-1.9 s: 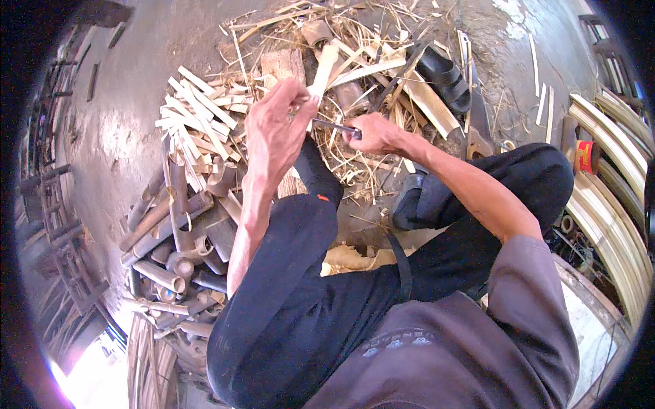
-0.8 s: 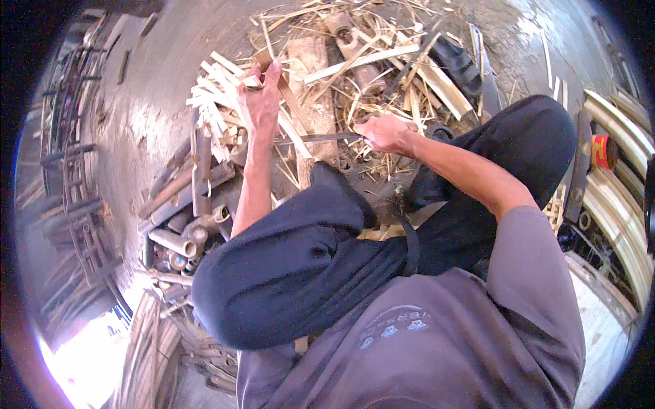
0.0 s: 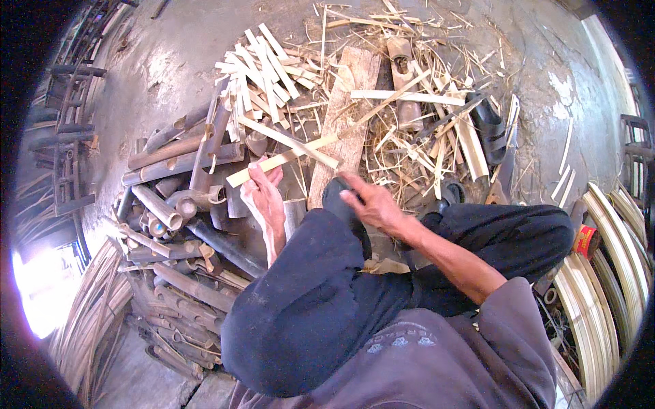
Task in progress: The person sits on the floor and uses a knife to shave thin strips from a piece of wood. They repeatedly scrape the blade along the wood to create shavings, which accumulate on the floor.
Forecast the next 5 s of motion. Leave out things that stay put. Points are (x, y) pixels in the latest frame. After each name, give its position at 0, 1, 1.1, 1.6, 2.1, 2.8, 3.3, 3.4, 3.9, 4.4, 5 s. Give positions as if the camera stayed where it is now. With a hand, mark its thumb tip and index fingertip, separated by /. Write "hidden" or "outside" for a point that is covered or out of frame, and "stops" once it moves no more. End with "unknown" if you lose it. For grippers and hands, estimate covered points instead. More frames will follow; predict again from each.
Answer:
long knife with black handle: (322, 164) (353, 157) (349, 164) (335, 156) (301, 171) (355, 130) (370, 140) (366, 138) (347, 135) (295, 175) (355, 149)
pale flat bamboo strip: (281, 160) (287, 154) (281, 158) (271, 152) (286, 150) (234, 94) (238, 89) (238, 89) hidden hidden hidden
pale flat bamboo strip: (290, 142) (290, 142) (290, 142) (290, 142) (290, 142) (290, 142) (266, 137) (260, 132) (275, 146) (297, 149) (305, 144)
left hand: (251, 165)/(265, 160) (254, 163)/(271, 158) (254, 163)/(269, 159) (311, 146)/(305, 138) (296, 173)/(300, 157) (263, 107)/(252, 109) (266, 123)/(272, 126) (263, 122)/(270, 119) (210, 155)/(218, 146) (224, 174)/(240, 176) (225, 157)/(240, 157)
right hand: (345, 196)/(343, 174) (362, 180)/(372, 179) (362, 186)/(371, 186) (357, 184)/(367, 184) (345, 177)/(348, 165) (378, 159)/(389, 156) (385, 171)/(394, 176) (380, 173)/(390, 179) (370, 178)/(372, 157) (330, 199)/(335, 191) (373, 175)/(382, 178)

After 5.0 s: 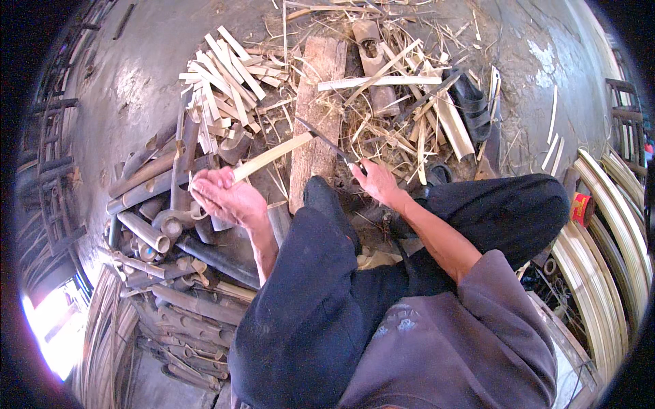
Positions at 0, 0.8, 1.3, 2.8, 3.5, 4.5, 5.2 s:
long knife with black handle: (330, 144) (366, 86) (295, 147) (316, 113) (324, 122) (303, 101) (289, 106)
pale flat bamboo strip: (266, 160) (292, 156) (266, 140) (305, 148) (315, 147) (305, 137) (289, 140)
left hand: (193, 182)/(208, 178) (295, 232)/(297, 204) (285, 188)/(288, 166) (313, 135)/(332, 146) (323, 133)/(339, 141) (316, 126)/(333, 133) (295, 127)/(324, 132)
right hand: (351, 169)/(363, 170) (360, 96)/(371, 96) (346, 142)/(352, 127) (360, 152)/(353, 190) (363, 156)/(350, 189) (345, 165)/(334, 134) (329, 161)/(316, 126)

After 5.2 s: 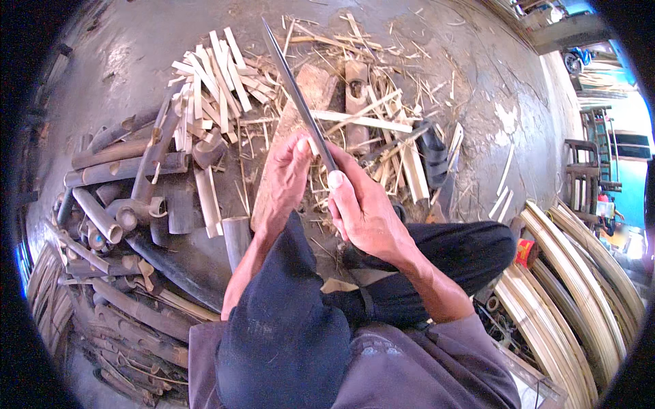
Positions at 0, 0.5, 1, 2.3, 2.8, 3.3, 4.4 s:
long knife with black handle: (307, 118) (297, 104) (275, 110) (242, 180) (242, 185) (270, 149) (251, 200)
pale flat bamboo strip: (311, 146) (303, 143) (266, 144) (246, 195) (246, 203) (259, 130) (221, 212)
thin bamboo offcut: hidden hidden hidden (273, 183) (272, 187) hidden (250, 187)
left hand: (301, 138)/(320, 151) (300, 142)/(300, 127) (223, 161)/(238, 136) (257, 177)/(241, 166) (257, 181)/(238, 171) (284, 118)/(252, 94) (238, 188)/(228, 184)
right hand: (332, 175)/(322, 142) (328, 171)/(320, 138) (314, 170)/(315, 132) (271, 219)/(277, 213) (269, 223)/(267, 220) (283, 172)/(284, 172) (266, 218)/(269, 211)

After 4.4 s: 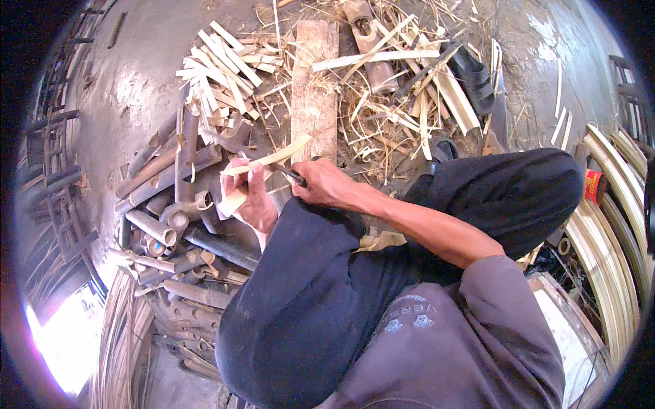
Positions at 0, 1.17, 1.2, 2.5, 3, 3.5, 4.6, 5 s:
long knife with black handle: (283, 170) (315, 142) (319, 142) (320, 127) (280, 166) (322, 133) (284, 145) (371, 12)
pale flat bamboo strip: (246, 191) (256, 178) (255, 172) (252, 148) (253, 157) (257, 154) (278, 123) (248, 134)
thin bamboo offcut: (268, 160) (278, 136) (270, 133) hidden hidden hidden hidden hidden
left hand: (255, 164)/(246, 163) (230, 166)/(229, 165) (223, 164)/(225, 162) (209, 166)/(219, 150) (218, 174)/(239, 168) (227, 168)/(246, 162) (281, 154)/(288, 157) (257, 162)/(266, 162)
right hand: (302, 184)/(305, 176) (337, 169)/(343, 171) (342, 168)/(350, 170) (344, 162)/(345, 135) (303, 182)/(315, 175) (336, 156)/(350, 157) (334, 146)/(340, 133) (402, 51)/(411, 52)

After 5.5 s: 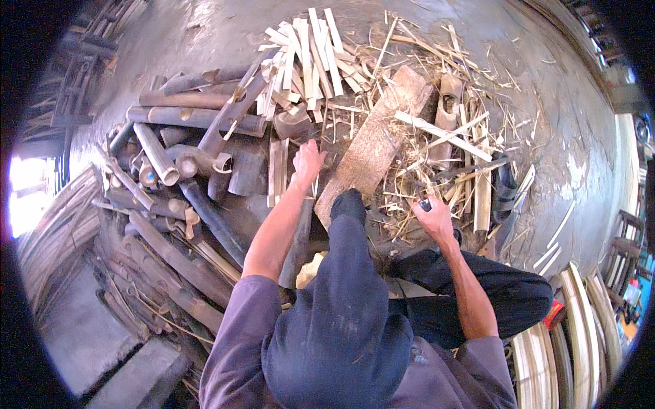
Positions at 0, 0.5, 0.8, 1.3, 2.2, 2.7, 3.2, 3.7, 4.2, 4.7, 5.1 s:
long knife with black handle: (414, 176) (395, 183) (393, 188) (397, 181) (393, 183) (390, 172) (354, 177) (392, 175) (323, 170) (349, 180) (386, 172)
pale flat bamboo strip: (273, 172) (273, 172) (273, 172) (273, 172) (266, 184) (324, 152) (344, 158) (350, 152) (344, 164) (341, 163) (348, 162)
left hand: (325, 152)/(314, 148) (321, 150)/(315, 149) (375, 119)/(372, 116) (346, 175)/(345, 170) (264, 170)/(262, 171) (275, 137)/(272, 126) (300, 150)/(294, 149) (303, 139)/(307, 139) (298, 150)/(310, 155) (296, 149)/(310, 154) (306, 148)/(322, 156)
right hand: (417, 204)/(424, 206) (402, 213)/(409, 216) (397, 215)/(405, 213) (400, 212)/(406, 214) (397, 213)/(405, 214) (391, 208)/(399, 204) (364, 209)/(368, 207) (394, 202)/(397, 214) (349, 210)/(352, 205) (360, 207)/(366, 206) (389, 199)/(393, 208)

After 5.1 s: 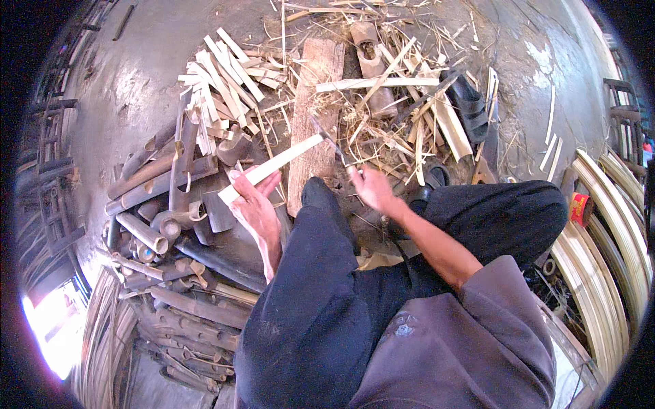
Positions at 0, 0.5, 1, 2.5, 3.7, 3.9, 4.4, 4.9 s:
long knife with black handle: (335, 146) (344, 139) (313, 161) (293, 169) (325, 151) (325, 146) (332, 149) (350, 145)
pale flat bamboo strip: (271, 166) (272, 150) (265, 191) (257, 160) (247, 161) (239, 145) (229, 73) (224, 83)
left hand: (232, 174)/(254, 171) (273, 148)/(283, 142) (208, 231)/(249, 200) (233, 176)/(249, 172) (242, 163)/(243, 152) (275, 139)/(270, 130) (257, 88)/(236, 80) (323, 106)/(325, 95)
right hand: (349, 170)/(360, 176) (362, 164)/(373, 172) (337, 183)/(350, 186) (327, 181)/(338, 185) (345, 167)/(352, 174) (346, 169)/(352, 181) (350, 171)/(356, 170) (359, 160)/(368, 163)

